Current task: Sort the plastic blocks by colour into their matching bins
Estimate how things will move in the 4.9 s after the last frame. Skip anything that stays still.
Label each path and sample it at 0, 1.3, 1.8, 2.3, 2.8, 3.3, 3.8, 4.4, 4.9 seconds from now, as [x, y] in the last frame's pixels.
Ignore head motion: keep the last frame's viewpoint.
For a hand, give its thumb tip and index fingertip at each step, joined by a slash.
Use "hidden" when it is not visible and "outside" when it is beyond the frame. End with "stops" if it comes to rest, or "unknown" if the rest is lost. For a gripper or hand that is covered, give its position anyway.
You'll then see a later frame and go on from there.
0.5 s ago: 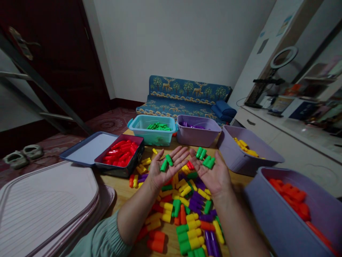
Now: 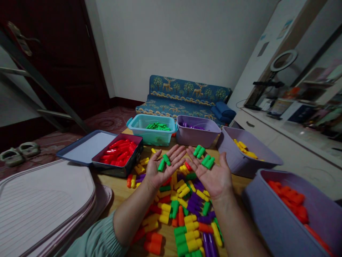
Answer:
handful of green blocks: [204, 157] [189, 168] [171, 157] [163, 126] hidden hidden hidden hidden hidden
pair of green blocks: [164, 163] [171, 165] [166, 156] [160, 127] hidden hidden hidden hidden hidden
left hand: [164, 151]/[177, 146] [166, 157]/[170, 155] [166, 147]/[167, 146] [162, 119]/[163, 118] [166, 169]/[170, 164] [164, 163]/[167, 162] [156, 170]/[167, 166] [148, 173]/[154, 171] [147, 186]/[150, 185]
right hand: [222, 151]/[202, 146] [189, 161]/[191, 160] [171, 152]/[173, 150] [165, 120]/[167, 122] [196, 172]/[194, 168] [185, 171]/[185, 167] [188, 167]/[182, 164] [173, 183]/[169, 176] [174, 182]/[171, 180]

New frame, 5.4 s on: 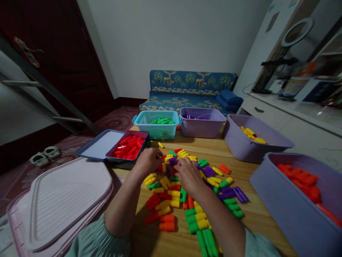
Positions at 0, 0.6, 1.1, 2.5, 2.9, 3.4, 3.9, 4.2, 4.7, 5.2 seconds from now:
handful of orange blocks: hidden [174, 163] [176, 161] [185, 196] [180, 219] [179, 206] [199, 166] [197, 166] [252, 151] [312, 168]
left hand: [162, 160]/[162, 158] [176, 166]/[174, 162] [181, 165]/[175, 162] [161, 216]/[169, 195] [166, 228]/[171, 210] [175, 213]/[182, 205] [192, 163]/[191, 151] [190, 164]/[190, 156] [182, 165]/[186, 160] [185, 165]/[185, 160]
right hand: [177, 173]/[174, 169] [174, 164]/[173, 154] [177, 161]/[175, 159] [185, 198]/[179, 194] [181, 225]/[176, 214] [187, 207]/[180, 201] [194, 169]/[195, 158] [197, 169]/[197, 160] [253, 150]/[253, 150] [337, 171]/[332, 165]

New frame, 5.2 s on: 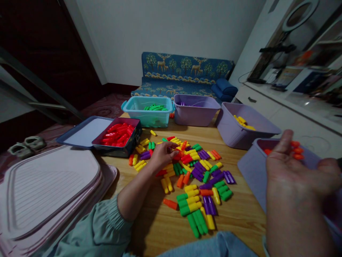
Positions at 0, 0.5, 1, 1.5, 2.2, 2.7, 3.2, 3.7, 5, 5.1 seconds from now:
handful of orange blocks: hidden hidden [186, 145] [178, 158] [177, 152] [182, 146] [292, 134] hidden hidden hidden
handful of red blocks: hidden hidden hidden hidden hidden hidden [188, 158] [188, 158] [180, 145] [179, 145]
left hand: [177, 152]/[178, 147] [178, 158]/[181, 151] [174, 157]/[179, 153] [170, 148]/[173, 142] [178, 147]/[179, 142] [177, 143]/[176, 138] [172, 141]/[171, 139] [165, 139]/[164, 137] [171, 146]/[176, 144] [170, 144]/[175, 144]
right hand: [317, 153]/[314, 147] [207, 136]/[206, 129] [186, 144]/[185, 144] [177, 160]/[178, 159] [177, 147]/[175, 147] [177, 146]/[182, 146] [310, 134]/[296, 128] [304, 138]/[296, 130] [183, 147]/[182, 138] [182, 147]/[182, 139]

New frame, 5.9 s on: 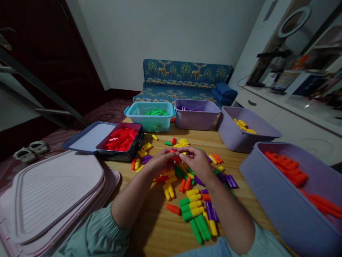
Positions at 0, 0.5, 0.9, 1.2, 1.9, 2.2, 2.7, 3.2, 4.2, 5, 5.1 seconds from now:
handful of red blocks: [175, 156] [121, 133] [125, 135] hidden hidden hidden hidden hidden hidden hidden hidden
handful of yellow blocks: hidden hidden hidden hidden [175, 167] [180, 151] [178, 153] [179, 153] [182, 149] [181, 152] [182, 154]
left hand: [182, 154]/[183, 153] [124, 131]/[120, 126] unknown
right hand: [180, 155]/[177, 151] [195, 143]/[193, 143] [198, 142]/[195, 143] [201, 153]/[195, 148] [200, 151]/[197, 151] [188, 146]/[185, 147] [175, 160]/[175, 149] [181, 156]/[178, 150] [183, 151]/[182, 150] [178, 156]/[180, 148] [181, 154]/[182, 149]

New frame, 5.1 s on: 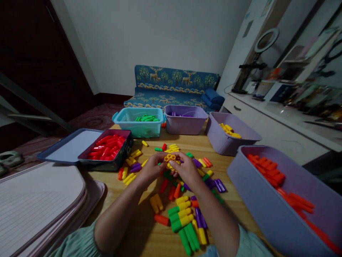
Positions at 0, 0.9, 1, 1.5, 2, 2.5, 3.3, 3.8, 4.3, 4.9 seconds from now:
handful of green blocks: hidden hidden hidden hidden hidden [182, 174] [176, 169] [174, 166] [168, 155] [167, 156]
left hand: [172, 164]/[175, 159] [214, 124]/[217, 125] [203, 133]/[203, 131] [161, 159]/[164, 153] [181, 181]/[189, 170] [184, 182]/[183, 171] [171, 176]/[178, 169] [171, 172]/[177, 159] [166, 153]/[167, 151] [164, 148]/[170, 149]
right hand: [170, 161]/[171, 155] [226, 122]/[223, 121] [216, 125]/[214, 125] [189, 158]/[186, 154] unknown

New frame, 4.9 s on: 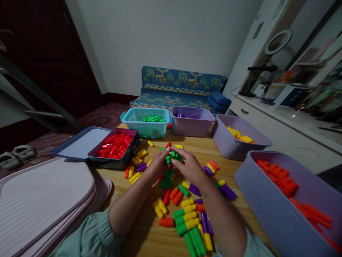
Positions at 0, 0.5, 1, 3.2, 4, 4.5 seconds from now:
handful of green blocks: [174, 157] [174, 153] [173, 153] [157, 116] hidden hidden
left hand: [171, 148]/[176, 150] [174, 155]/[173, 148] [162, 145]/[171, 145] [155, 105]/[153, 102] [172, 192]/[178, 169] [163, 174]/[166, 165]
right hand: [173, 161]/[170, 147] [176, 157]/[177, 150] [176, 153]/[176, 151] [160, 114]/[163, 110] [199, 183]/[196, 174] [205, 180]/[200, 165]

